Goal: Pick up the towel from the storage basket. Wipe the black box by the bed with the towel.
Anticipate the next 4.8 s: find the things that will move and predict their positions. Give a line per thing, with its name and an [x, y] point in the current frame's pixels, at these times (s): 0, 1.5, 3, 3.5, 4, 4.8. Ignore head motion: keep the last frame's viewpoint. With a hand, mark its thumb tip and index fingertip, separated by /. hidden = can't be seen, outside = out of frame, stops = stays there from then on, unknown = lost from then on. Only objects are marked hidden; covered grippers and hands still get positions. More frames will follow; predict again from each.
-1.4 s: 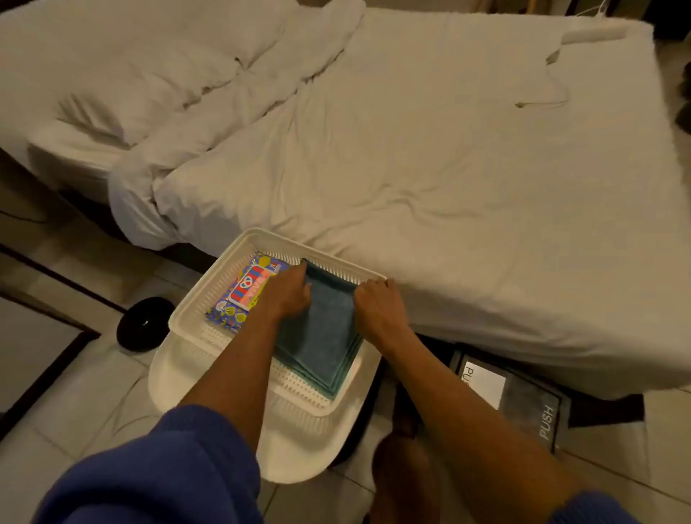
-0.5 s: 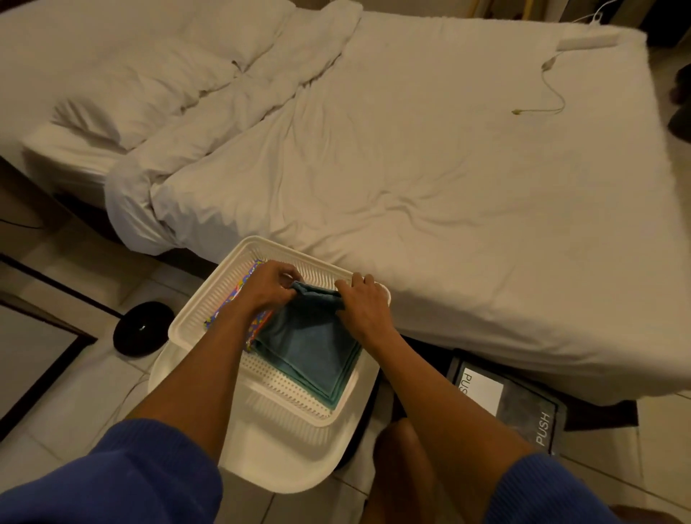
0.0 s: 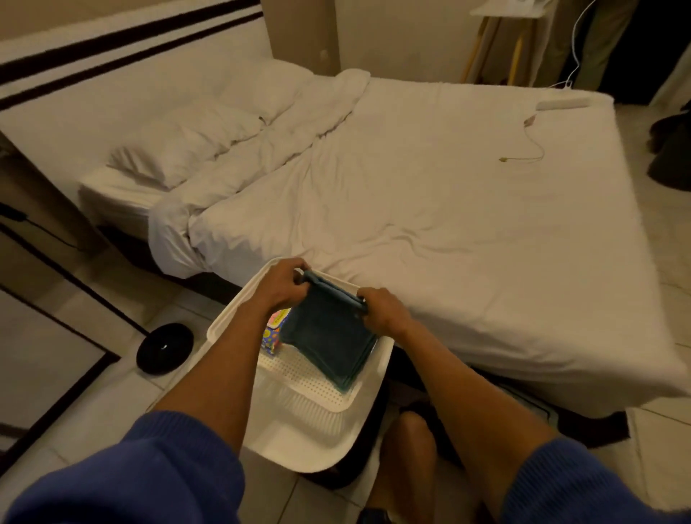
teal folded towel: [328, 330] [587, 412] [520, 432] [517, 422] [519, 422] [520, 428]
left hand: [307, 286]/[309, 282] [554, 370]/[562, 362] [498, 389]/[498, 377] [485, 388]/[480, 362] [474, 397]/[477, 369] [476, 395]/[477, 370]
right hand: [357, 313]/[359, 305] [667, 400]/[628, 372] [562, 417]/[547, 405] [508, 413]/[528, 391] [488, 404]/[514, 381] [491, 415]/[513, 390]

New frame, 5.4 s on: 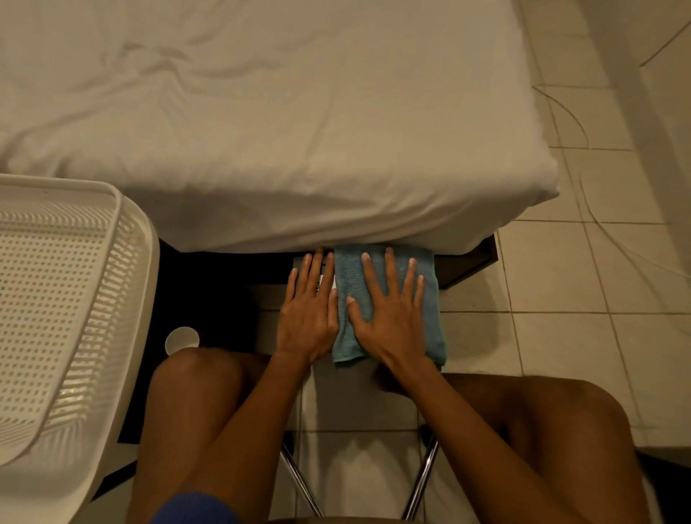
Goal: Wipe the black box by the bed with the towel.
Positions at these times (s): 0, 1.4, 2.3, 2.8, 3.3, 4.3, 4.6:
right hand: [352, 297]/[371, 255] [361, 296]/[382, 256] [364, 294]/[389, 255] [360, 300]/[383, 261] [370, 293]/[394, 254] [367, 288]/[383, 249] [363, 306]/[376, 268]

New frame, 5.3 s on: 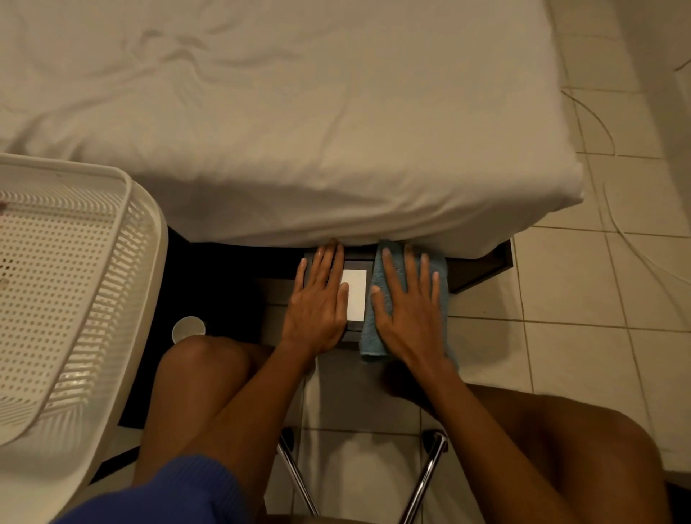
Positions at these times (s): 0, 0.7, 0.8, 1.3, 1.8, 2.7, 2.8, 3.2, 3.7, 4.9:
teal folded towel: [408, 304] [404, 316] [402, 312] [399, 315] [396, 308] [390, 314] [389, 308] stops
left hand: [343, 284]/[336, 248] [337, 281]/[333, 247] [337, 280]/[333, 246] [325, 277]/[319, 247] [321, 275]/[315, 245] [312, 280]/[307, 245] [312, 279]/[307, 243] [313, 277]/[305, 244] [314, 275]/[307, 246] [310, 271]/[302, 245]
right hand: [378, 289]/[392, 251] [362, 308]/[370, 270] [361, 302]/[368, 265] [358, 314]/[369, 272] [348, 304]/[360, 261] [335, 319]/[341, 275] [334, 309]/[339, 265] [331, 309]/[340, 265] [342, 306]/[348, 263] [341, 311]/[342, 266]

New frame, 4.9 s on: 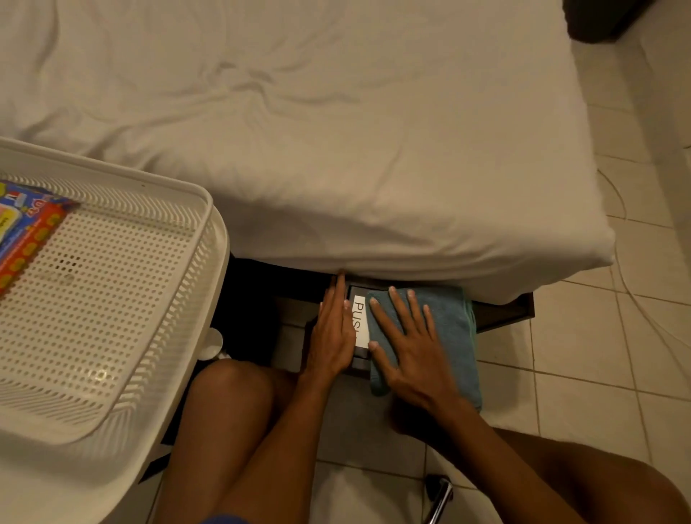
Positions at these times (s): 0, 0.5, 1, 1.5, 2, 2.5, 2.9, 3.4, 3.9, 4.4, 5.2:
teal folded towel: [424, 344] [423, 344] [410, 342] [406, 344] [409, 345] [436, 352] [437, 353] [440, 349] [440, 357] [444, 346] [444, 350]
left hand: [346, 299]/[340, 273] [337, 288]/[341, 277] [327, 293]/[338, 285] [322, 295]/[336, 287] [334, 297]/[330, 280] [343, 297]/[335, 274] [364, 306]/[354, 276] [375, 313]/[368, 279] [378, 313]/[373, 279] stops
right hand: [373, 342]/[379, 298] [383, 327]/[395, 287] [356, 329]/[367, 288] [360, 326]/[370, 289] [361, 343]/[369, 304] [417, 346]/[438, 309] [419, 332]/[440, 301] [404, 336]/[422, 301] [413, 348]/[435, 314] [436, 323]/[462, 296] [417, 338]/[436, 303]

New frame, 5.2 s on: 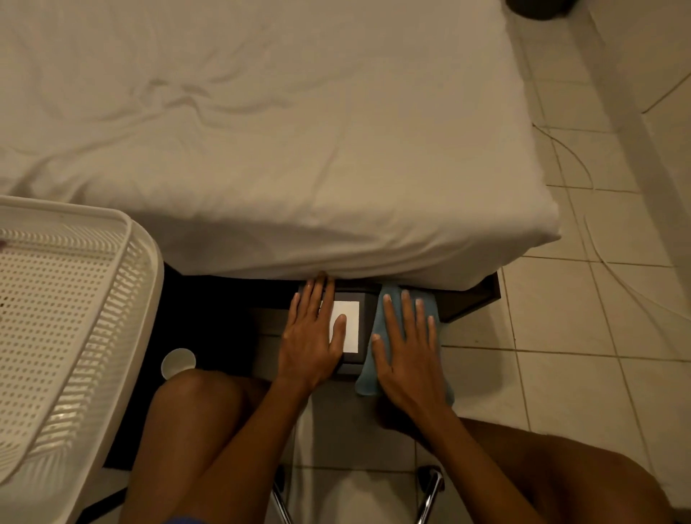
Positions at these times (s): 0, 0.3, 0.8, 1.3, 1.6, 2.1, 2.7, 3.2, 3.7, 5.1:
teal folded towel: [405, 344] [403, 338] [405, 358] [429, 350] [424, 367] [410, 398] [416, 371] [408, 385] [411, 356] [414, 368]
black box with PUSH label: [357, 332] [357, 332] [366, 335] [381, 333] [378, 334] [378, 342] [374, 344] [384, 350] [376, 370] [379, 395]
left hand: [340, 316]/[328, 280] [341, 317]/[328, 281] [343, 310]/[345, 278] [354, 329]/[344, 295] [350, 322]/[346, 288] [345, 321]/[309, 304] [350, 317]/[319, 294] [358, 313]/[330, 287] [358, 315]/[335, 291] [359, 337]/[362, 340]
right hand: [377, 335]/[393, 297] [377, 321]/[394, 284] [385, 352]/[413, 325] [408, 327]/[422, 287] [410, 336]/[428, 301] [403, 374]/[437, 347] [388, 336]/[400, 294] [394, 355]/[442, 339] [386, 324]/[407, 284] [382, 347]/[400, 303]

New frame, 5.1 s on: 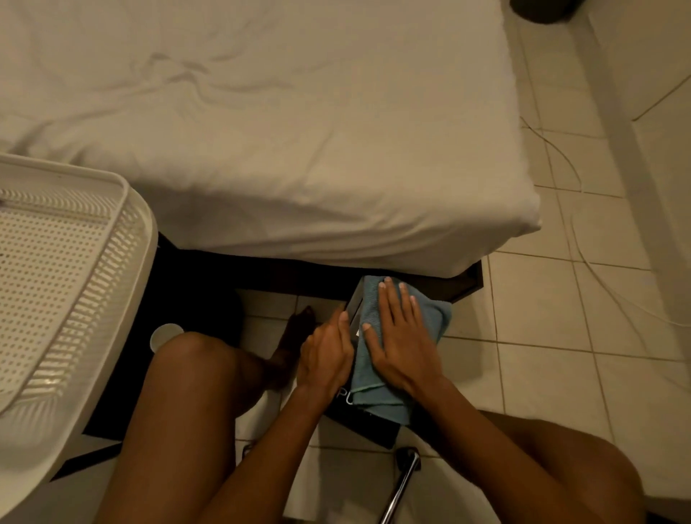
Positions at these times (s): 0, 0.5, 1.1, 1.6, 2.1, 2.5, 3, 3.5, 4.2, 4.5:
teal folded towel: [395, 346] [393, 339] [392, 336] [392, 334] [395, 329] [396, 331] [401, 355] [382, 328] [363, 326] [366, 324]
black box with PUSH label: [362, 373] [360, 375] [362, 385] [363, 381] [363, 386] [364, 385] [362, 360] [358, 354] [339, 345] [340, 347]
left hand: [344, 313]/[347, 318] [346, 333]/[342, 330] [339, 319]/[339, 324] [339, 316]/[320, 288] [337, 316]/[320, 291] [338, 315]/[318, 291] [337, 320]/[322, 295] [326, 297]/[306, 273] [297, 321]/[278, 298] [321, 305]/[314, 273]
right hand: [366, 324]/[385, 284] [360, 320]/[367, 277] [359, 318]/[361, 277] [359, 323]/[353, 281] [363, 304]/[365, 268] [363, 308]/[368, 270] [382, 331]/[401, 295] [357, 319]/[353, 278] [349, 314]/[346, 276] [350, 313]/[350, 276]

